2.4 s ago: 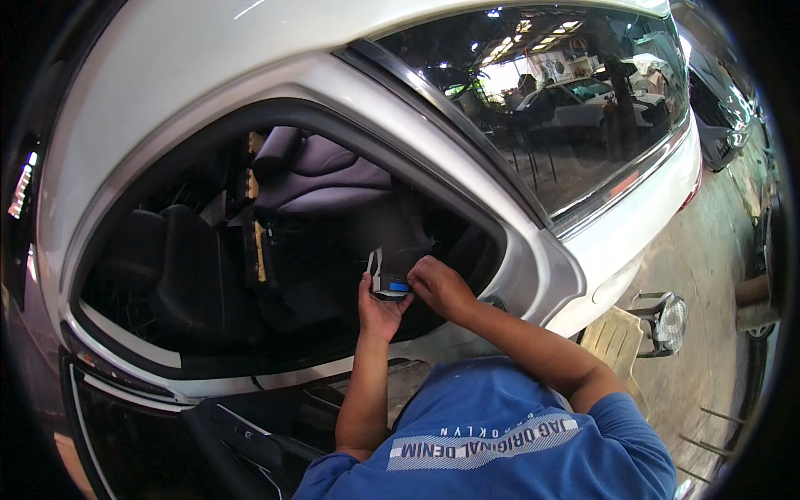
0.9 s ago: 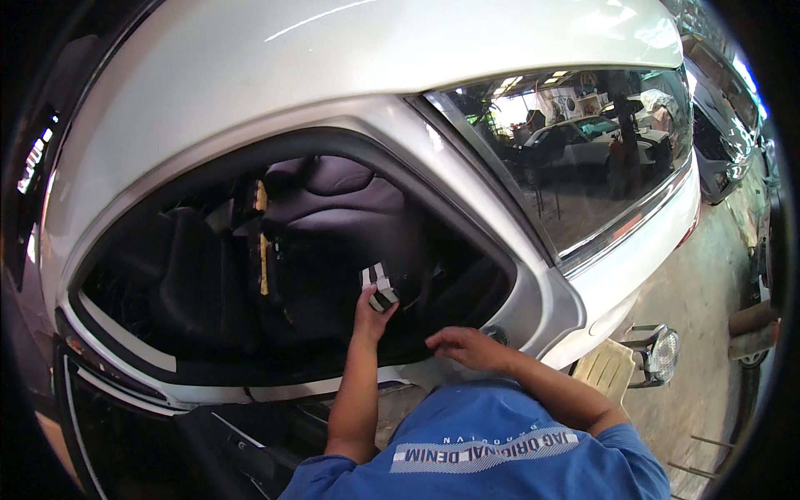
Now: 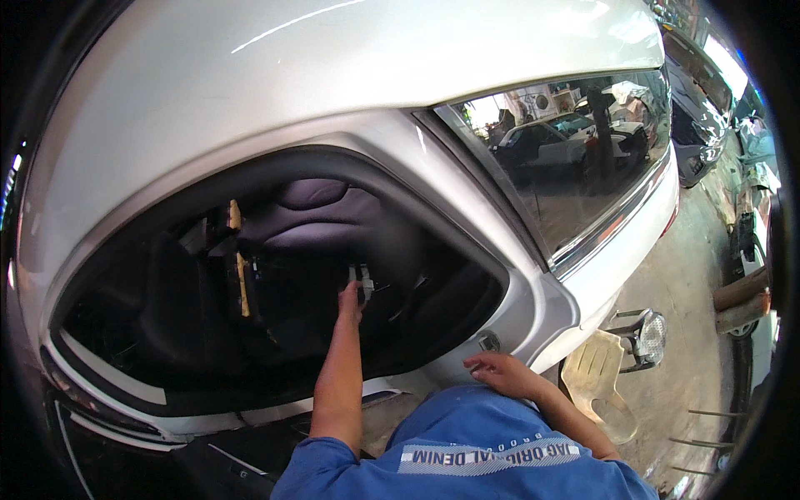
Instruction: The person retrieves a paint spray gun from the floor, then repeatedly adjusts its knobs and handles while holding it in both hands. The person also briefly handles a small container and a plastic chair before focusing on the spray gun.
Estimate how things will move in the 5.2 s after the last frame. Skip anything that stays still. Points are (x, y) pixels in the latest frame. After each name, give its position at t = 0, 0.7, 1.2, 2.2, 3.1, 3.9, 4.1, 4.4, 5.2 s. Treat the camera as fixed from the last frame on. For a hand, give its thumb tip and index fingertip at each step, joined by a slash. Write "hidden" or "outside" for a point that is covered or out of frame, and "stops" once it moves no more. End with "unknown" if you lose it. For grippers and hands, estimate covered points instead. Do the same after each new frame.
beige plastic chair: (596, 380) (599, 373) (596, 374) (594, 375) (580, 357) (580, 357) (580, 357) hidden hidden
white car door with black inner panel: (175, 470) (175, 470) (175, 470) (175, 470) (370, 332) hidden hidden hidden hidden
left hand: (358, 280)/(359, 280) (392, 392)/(379, 392) outside outside (487, 426)/(507, 417) (678, 391)/(672, 394) (697, 383)/(690, 381) (701, 346)/(691, 346) (725, 252)/(723, 254)
right hand: (477, 375)/(467, 362) (575, 412)/(574, 408) (584, 432)/(587, 414) (599, 445)/(607, 425) (646, 435)/(652, 424) (671, 441)/(668, 441) (690, 413)/(686, 414) (714, 355)/(711, 355) (720, 335)/(718, 340)

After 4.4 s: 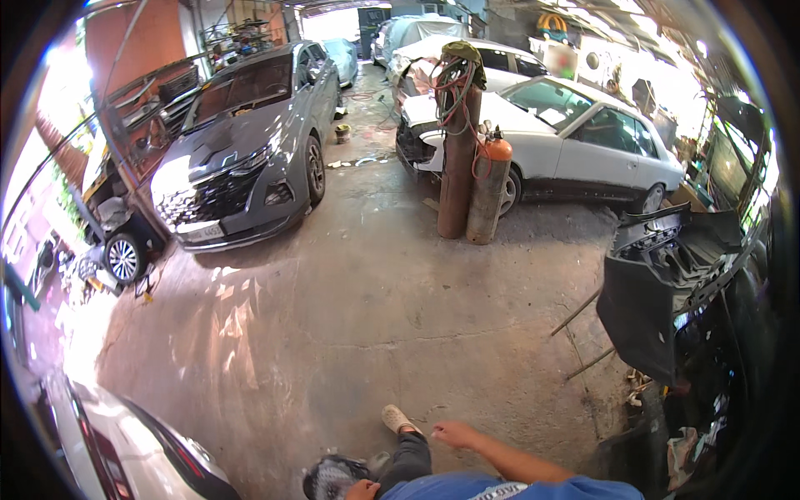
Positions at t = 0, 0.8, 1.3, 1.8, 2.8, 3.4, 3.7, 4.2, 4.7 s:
left hand: (378, 482)/(373, 484) (347, 260)/(346, 268) (337, 232)/(336, 237) (327, 161)/(328, 164) (338, 127)/(338, 130) (351, 119)/(350, 123) (351, 81)/(354, 83) (347, 51)/(354, 48) (363, 66)/(365, 67)
right hand: (434, 436)/(436, 429) (460, 320)/(466, 324) (395, 173)/(395, 176) (406, 191)/(411, 197) (387, 136)/(390, 139) (376, 105)/(378, 107) (379, 106)/(380, 108) (383, 106)/(385, 108) (375, 81)/(376, 83)

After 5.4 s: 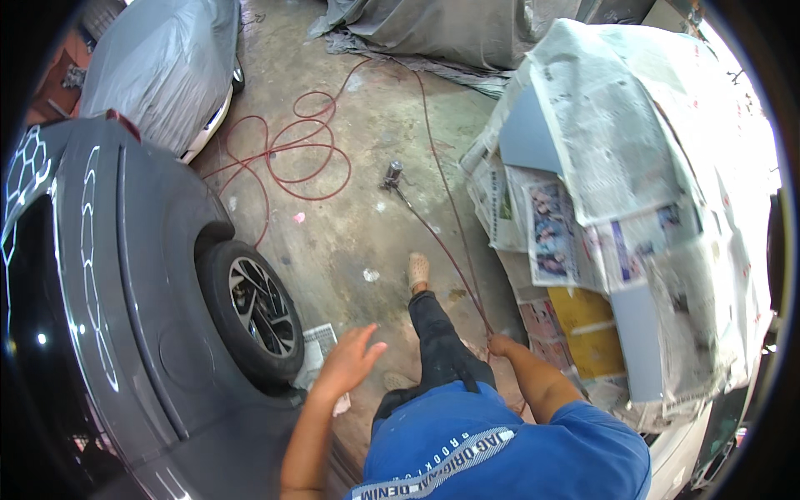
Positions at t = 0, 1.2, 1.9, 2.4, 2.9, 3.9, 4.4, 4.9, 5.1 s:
metal paint spray gun with cup: (392, 176) (397, 183) (419, 219) (533, 375) (585, 407) (580, 407) stops
red air hose: (481, 319) (479, 250) (498, 358) (516, 406) (509, 422) (502, 418) stops
left hand: (383, 348)/(372, 327) (437, 214)/(437, 214) (307, 300)/(304, 301) (362, 265)/(357, 263) (538, 407)/(534, 412) stops
right hand: (487, 348)/(488, 346) (396, 199)/(401, 198) (405, 244)/(409, 246) (506, 373)/(501, 375) (580, 404)/(572, 401) (583, 403)/(570, 401) (578, 397)/(565, 397) (579, 399)/(567, 399) (580, 399)/(573, 398)

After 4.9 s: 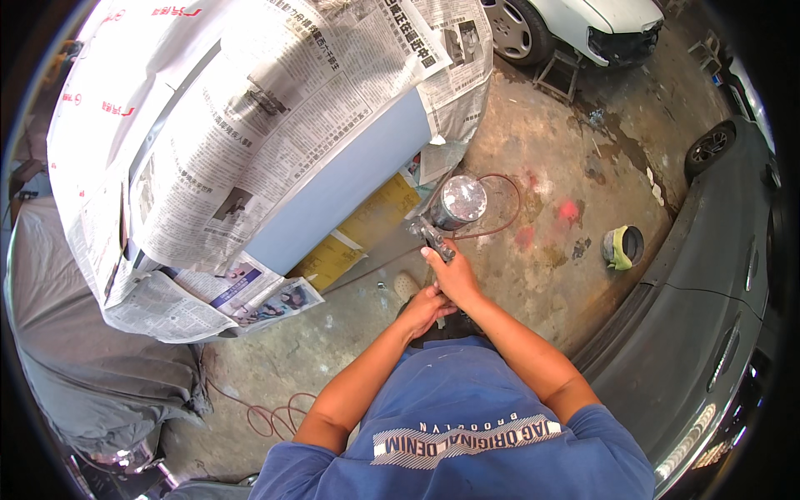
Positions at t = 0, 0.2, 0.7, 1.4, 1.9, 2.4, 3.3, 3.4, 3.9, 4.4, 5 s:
metal paint spray gun with cup: (439, 230) (434, 236) (421, 234) (425, 229) (421, 239) (418, 235) (437, 223) (437, 222) (446, 218) (438, 220) (453, 215)
right hand: (426, 252)/(437, 245) (423, 259)/(430, 249) (406, 257)/(411, 248) (409, 256)/(414, 248) (405, 265)/(410, 257) (403, 258)/(406, 251) (421, 247)/(421, 244) (420, 245)/(421, 241) (426, 241)/(426, 238) (421, 241)/(421, 238) (434, 236)/(436, 235)

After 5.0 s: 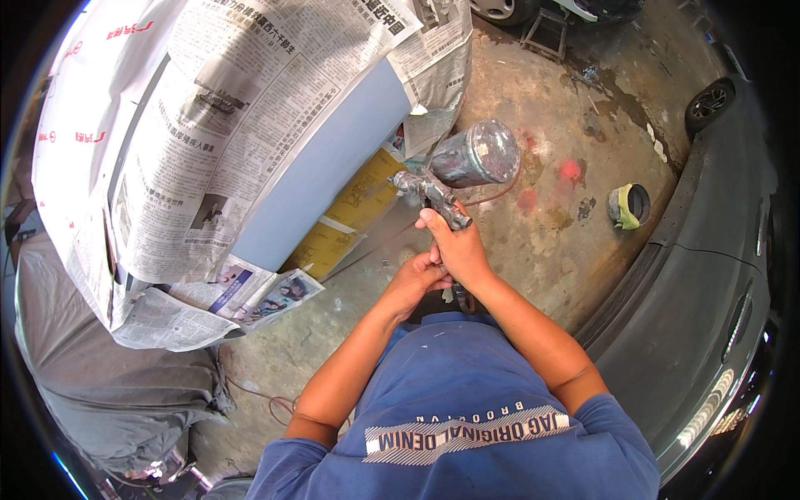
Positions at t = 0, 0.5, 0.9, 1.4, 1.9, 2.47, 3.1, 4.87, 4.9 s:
metal paint spray gun with cup: (445, 189) (444, 183) (430, 193) (424, 198) (423, 213) (430, 246) (392, 276) (405, 182) (404, 182)
red air hose: (502, 194) (502, 192) (503, 190) (500, 192) (499, 184) (482, 181) (445, 213) (415, 268) (415, 268)
left hand: (445, 265)/(455, 258) (447, 258)/(455, 249) (442, 268)/(451, 263) (438, 271)/(448, 265) (443, 291)/(447, 285) (435, 333)/(430, 324) (410, 270)/(350, 263) (401, 223)/(403, 216) (400, 221)/(402, 215)
right hand: (425, 214)/(428, 212) (425, 206)/(427, 204) (413, 221)/(415, 216) (408, 226)/(412, 218) (406, 245)/(407, 229) (420, 269)/(419, 250) (418, 286)/(403, 277) (403, 220)/(390, 210) (404, 220)/(390, 211)

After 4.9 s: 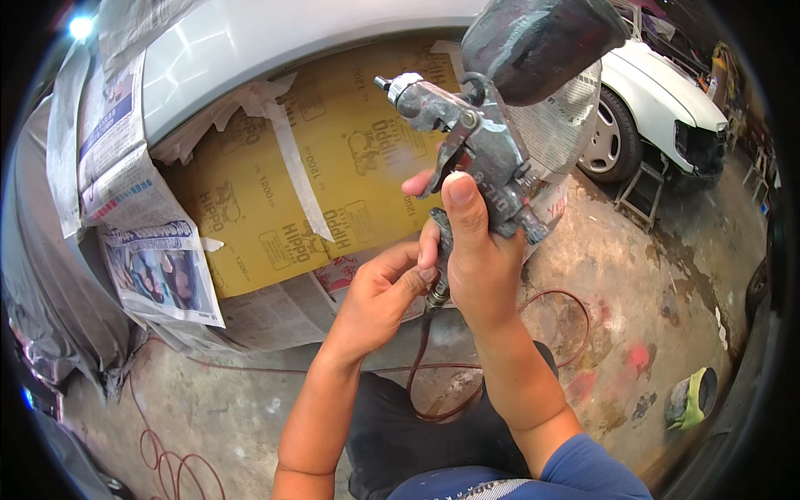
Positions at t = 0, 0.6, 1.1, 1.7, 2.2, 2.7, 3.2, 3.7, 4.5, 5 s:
metal paint spray gun with cup: (488, 129) (484, 113) (484, 113) (493, 116) (482, 117) (507, 134) (492, 117) (558, 210) (686, 321) (713, 331)
red air hose: (416, 369) (427, 364) (425, 364) (427, 364) (433, 365) (434, 365) (433, 367) (452, 356) (583, 248) (639, 205)
left hand: (430, 269)/(438, 262) (424, 244)/(433, 238) (421, 245)/(428, 244) (426, 250)/(434, 245) (421, 249)/(431, 248) (433, 258)/(440, 250) (430, 250)/(437, 249) (478, 315)/(489, 304) outside/(378, 499) outside
right hand: (460, 174)/(430, 174) (458, 146)/(425, 161) (456, 148)/(423, 164) (465, 155)/(428, 166) (448, 160)/(428, 171) (482, 171)/(447, 177) (472, 158)/(432, 175) (529, 248)/(514, 223) (654, 428)/(635, 372) (705, 466)/(691, 389)

